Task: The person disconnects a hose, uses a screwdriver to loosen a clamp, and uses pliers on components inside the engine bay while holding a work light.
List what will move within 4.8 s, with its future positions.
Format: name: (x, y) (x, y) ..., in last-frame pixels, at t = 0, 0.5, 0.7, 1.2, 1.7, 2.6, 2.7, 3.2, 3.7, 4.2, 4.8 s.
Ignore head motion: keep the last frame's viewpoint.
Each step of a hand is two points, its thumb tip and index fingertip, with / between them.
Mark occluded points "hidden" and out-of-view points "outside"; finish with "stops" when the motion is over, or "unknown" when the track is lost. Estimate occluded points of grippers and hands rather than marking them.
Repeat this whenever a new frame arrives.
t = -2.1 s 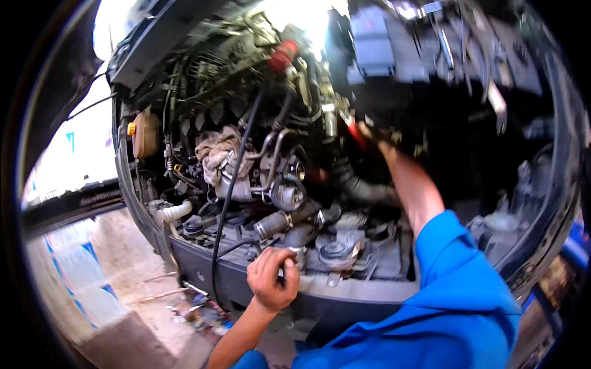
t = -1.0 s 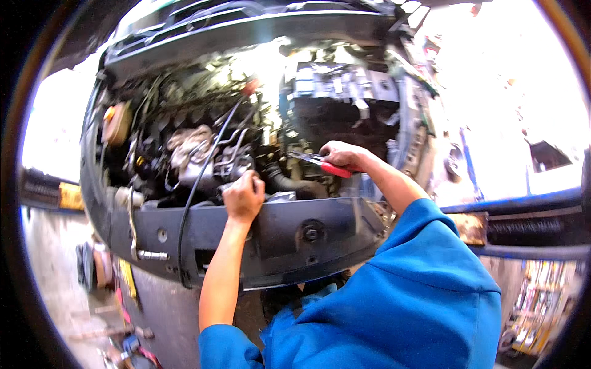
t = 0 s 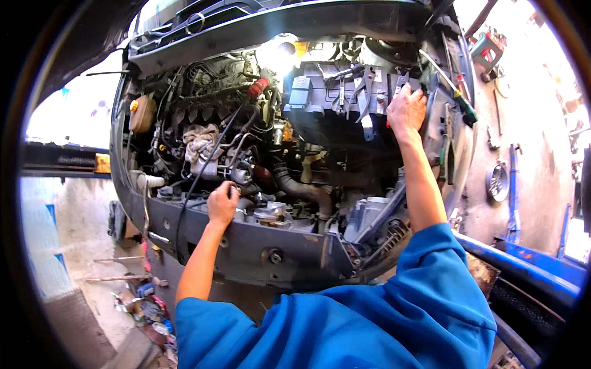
red-handled pliers: (395, 103) (407, 113) stops
work light with red handle: (266, 79) (260, 79) (264, 73) (222, 119) (218, 122) (221, 121) (221, 121) stops
left hand: (233, 185)/(232, 183) (263, 94)/(251, 85) (254, 87)/(243, 81) (222, 138)/(204, 126) stops
right hand: (397, 98)/(408, 91) (379, 97)/(378, 87) (379, 93)/(379, 84) (307, 135)/(307, 134) (276, 131)/(282, 133) (270, 128)/(273, 129) (270, 128)/(274, 129) (271, 126)/(278, 127) (275, 125)/(275, 127) (278, 124)/(281, 125) (285, 117)/(285, 121)

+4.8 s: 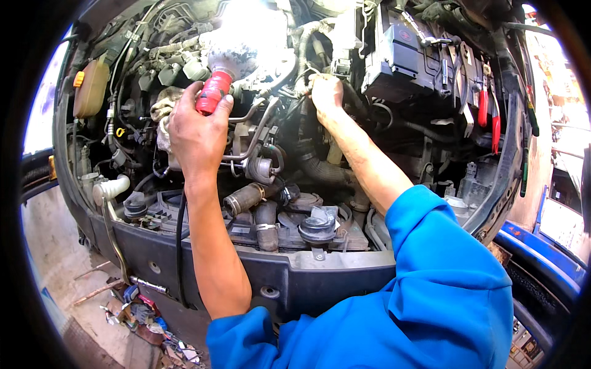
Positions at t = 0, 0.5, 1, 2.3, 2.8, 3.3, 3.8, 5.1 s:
work light with red handle: (223, 72) (223, 72) (223, 74) (222, 75) (220, 77) (221, 78) (223, 77) (216, 84)
right hand: (315, 75)/(312, 81) (298, 84)/(305, 78) (309, 90)/(303, 83) (283, 115)/(302, 97) (281, 102)/(296, 96) (302, 103)/(310, 95) (304, 104)/(318, 99) (278, 121)/(275, 118)

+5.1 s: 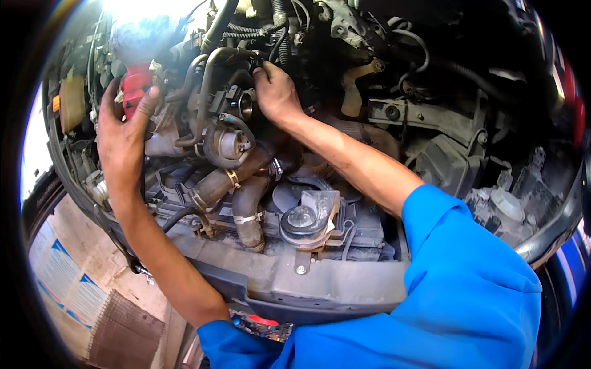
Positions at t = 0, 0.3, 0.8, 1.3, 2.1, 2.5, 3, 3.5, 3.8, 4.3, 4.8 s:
left hand: (155, 86)/(121, 80) (156, 85)/(111, 82) (263, 73)/(245, 57) (270, 85)/(245, 69) (209, 53)/(209, 48) (209, 59)/(209, 57) (209, 44)/(202, 40) (214, 43)/(198, 24) (218, 43)/(204, 26) (217, 47)/(205, 30) (216, 45)/(213, 20)
right hand: (260, 70)/(260, 67) (264, 74)/(255, 74) (260, 74)/(253, 71) (252, 81)/(263, 54) (253, 58)/(251, 61) (253, 59)/(251, 62) (260, 55)/(239, 46) (256, 58)/(244, 57) (248, 68)/(256, 47) (250, 78)/(266, 46) (247, 92)/(245, 70)

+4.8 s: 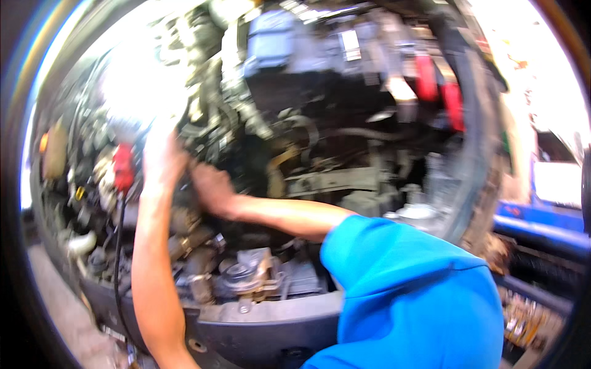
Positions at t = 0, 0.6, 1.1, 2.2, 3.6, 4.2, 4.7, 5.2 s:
work light with red handle: (127, 140) (127, 140) (127, 140) (127, 140) (230, 225) (227, 229) stops
screwdriver with green and black handle: hidden (503, 51) (474, 42) hidden hidden hidden hidden hidden
left hand: (173, 143)/(172, 123) (185, 147)/(182, 134) (175, 156)/(172, 141) (241, 172)/(245, 146) (225, 253)/(208, 241) (236, 173)/(241, 154) (243, 164)/(242, 156) (244, 165)/(247, 163)
right hand: (195, 184)/(192, 166) (445, 58)/(446, 64) (472, 55)/(471, 50) (251, 178)/(248, 172) (271, 183)/(276, 180) (243, 169)/(250, 168) (248, 162)/(254, 154) (261, 159)/(260, 157)

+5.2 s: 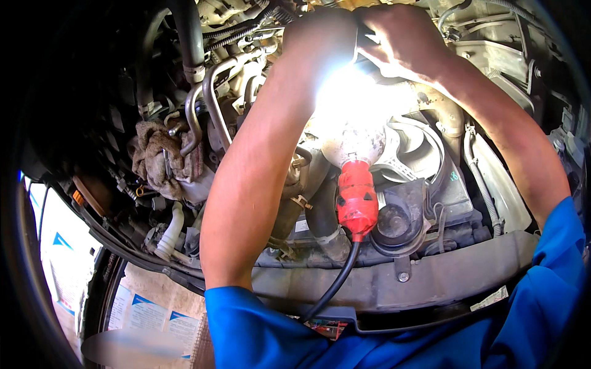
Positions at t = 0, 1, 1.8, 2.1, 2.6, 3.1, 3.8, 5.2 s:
left hand: (337, 43)/(338, 37) (358, 38)/(357, 34) (369, 36)/(373, 36) (367, 36)/(373, 38) (371, 34)/(369, 30) (348, 51)/(343, 44) (337, 37)/(321, 24) (241, 63)/(236, 70)
right hand: (366, 28)/(362, 26) (377, 17)/(371, 25) (381, 28)/(378, 30) (383, 29)/(380, 31) (381, 30)/(366, 23) (371, 45)/(380, 37) (366, 32)/(350, 25) (340, 24)/(346, 44)

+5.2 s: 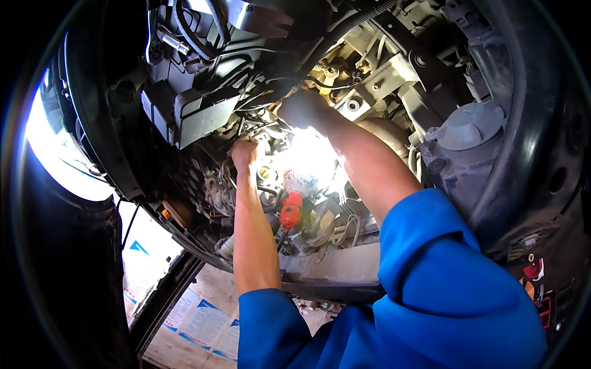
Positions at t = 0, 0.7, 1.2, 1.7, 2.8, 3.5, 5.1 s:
screwdriver with green and black handle: hidden hidden hidden hidden hidden (273, 130) (160, 171)
left hand: (254, 141)/(253, 145) (268, 144)/(256, 139) (290, 124)/(282, 117) (298, 119)/(297, 113) (302, 114)/(306, 108) (283, 132)/(284, 122) (189, 144)/(179, 136)
right hand: (284, 112)/(293, 122) (286, 107)/(285, 116) (300, 115)/(302, 117) (303, 108)/(301, 108) (300, 112)/(311, 104) (271, 148)/(278, 133) (164, 186)/(162, 174)

